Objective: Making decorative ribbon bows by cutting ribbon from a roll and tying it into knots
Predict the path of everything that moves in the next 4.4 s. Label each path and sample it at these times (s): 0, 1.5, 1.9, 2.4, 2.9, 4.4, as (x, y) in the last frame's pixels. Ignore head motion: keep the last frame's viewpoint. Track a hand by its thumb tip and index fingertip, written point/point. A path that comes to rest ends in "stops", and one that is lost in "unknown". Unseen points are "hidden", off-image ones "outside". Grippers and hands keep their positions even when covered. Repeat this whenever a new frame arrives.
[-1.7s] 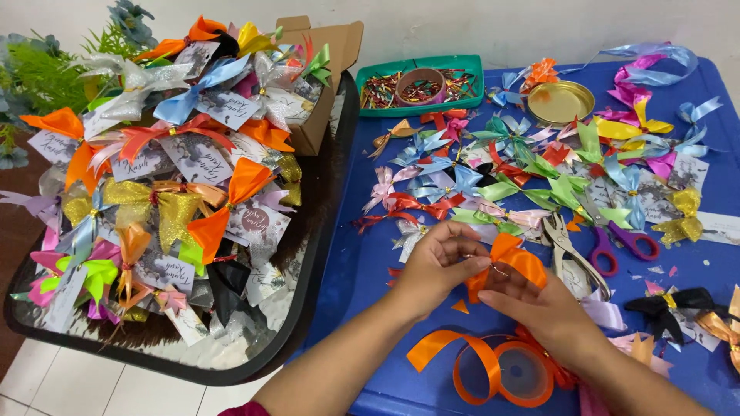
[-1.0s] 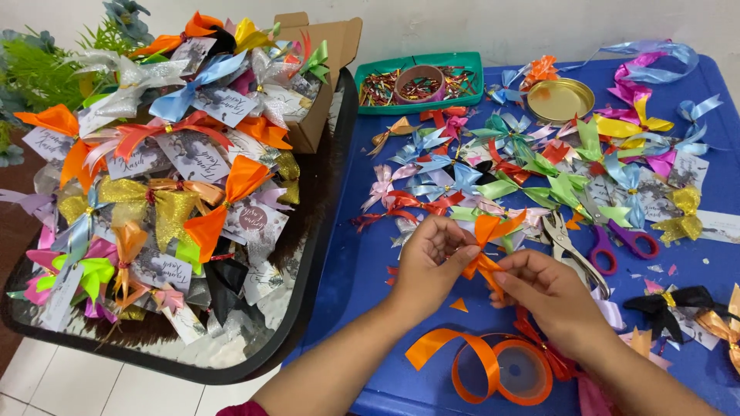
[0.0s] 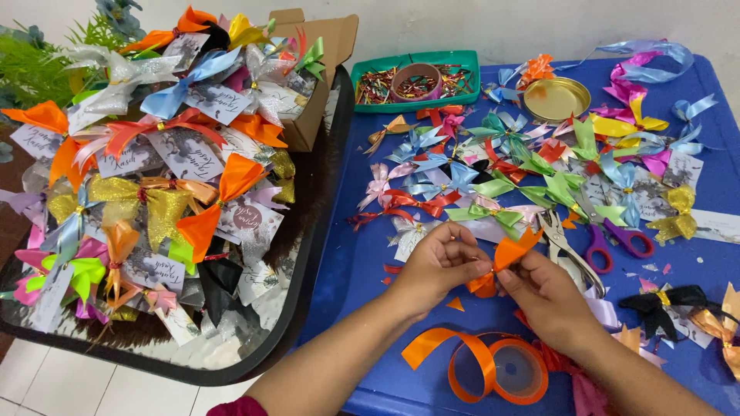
orange ribbon bow: (497, 265) (493, 274) (489, 258) (484, 258) (480, 261) (480, 277)
left hand: (486, 267)/(473, 244) (486, 281)/(482, 246) (482, 261)/(467, 241) (480, 258)/(463, 241) (475, 254)/(460, 240) (501, 283)/(489, 273)
right hand: (501, 275)/(491, 267) (500, 281)/(498, 251) (505, 271)/(521, 243) (486, 289)/(476, 267) (491, 279)/(474, 274) (505, 271)/(497, 272)

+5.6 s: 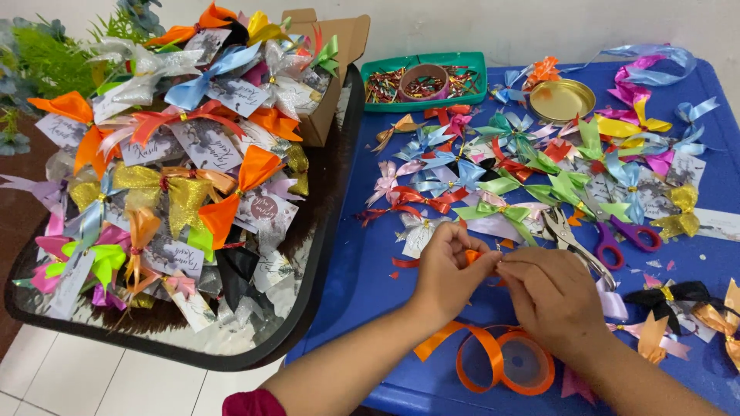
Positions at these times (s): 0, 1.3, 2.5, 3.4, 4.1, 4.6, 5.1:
orange ribbon bow: (476, 259) (487, 263) (503, 263) (503, 278) (513, 290) (517, 300) (452, 220)
left hand: (496, 253)/(468, 247) (488, 240)/(481, 235) (497, 266)/(492, 235) (516, 278)/(512, 278) (526, 285)/(525, 290) (524, 292)/(519, 295) (446, 211)/(444, 213)
right hand: (508, 271)/(501, 268) (521, 255)/(516, 245) (519, 253)/(512, 250) (519, 266)/(519, 260) (526, 265)/(526, 261) (550, 246)/(537, 243) (604, 230)/(633, 220)

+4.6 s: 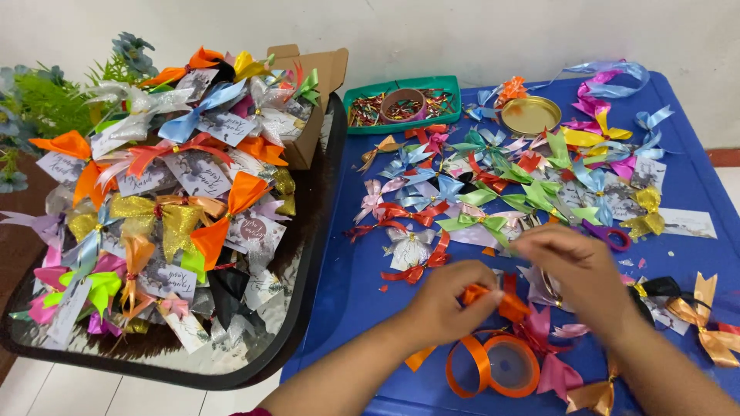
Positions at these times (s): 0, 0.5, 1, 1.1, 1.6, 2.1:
orange ribbon bow: (495, 300) (432, 230) (420, 222) (421, 224) (431, 233) (435, 236)
purple-handled scissors: (594, 229) (587, 235) (556, 254) hidden hidden hidden
metal hole punch pliers: (543, 266) (543, 266) (543, 266) (540, 244) (528, 253) (540, 224)
left hand: (500, 292)/(496, 296) (425, 222)/(424, 224) (411, 216)/(409, 222) (414, 218)/(411, 222) (421, 225)/(419, 230) (425, 229)/(424, 231)
right hand: (523, 248)/(511, 246) (575, 232)/(601, 221) (536, 264)/(555, 249) (548, 254)/(561, 267) (548, 285)/(534, 245) (545, 231)/(548, 221)

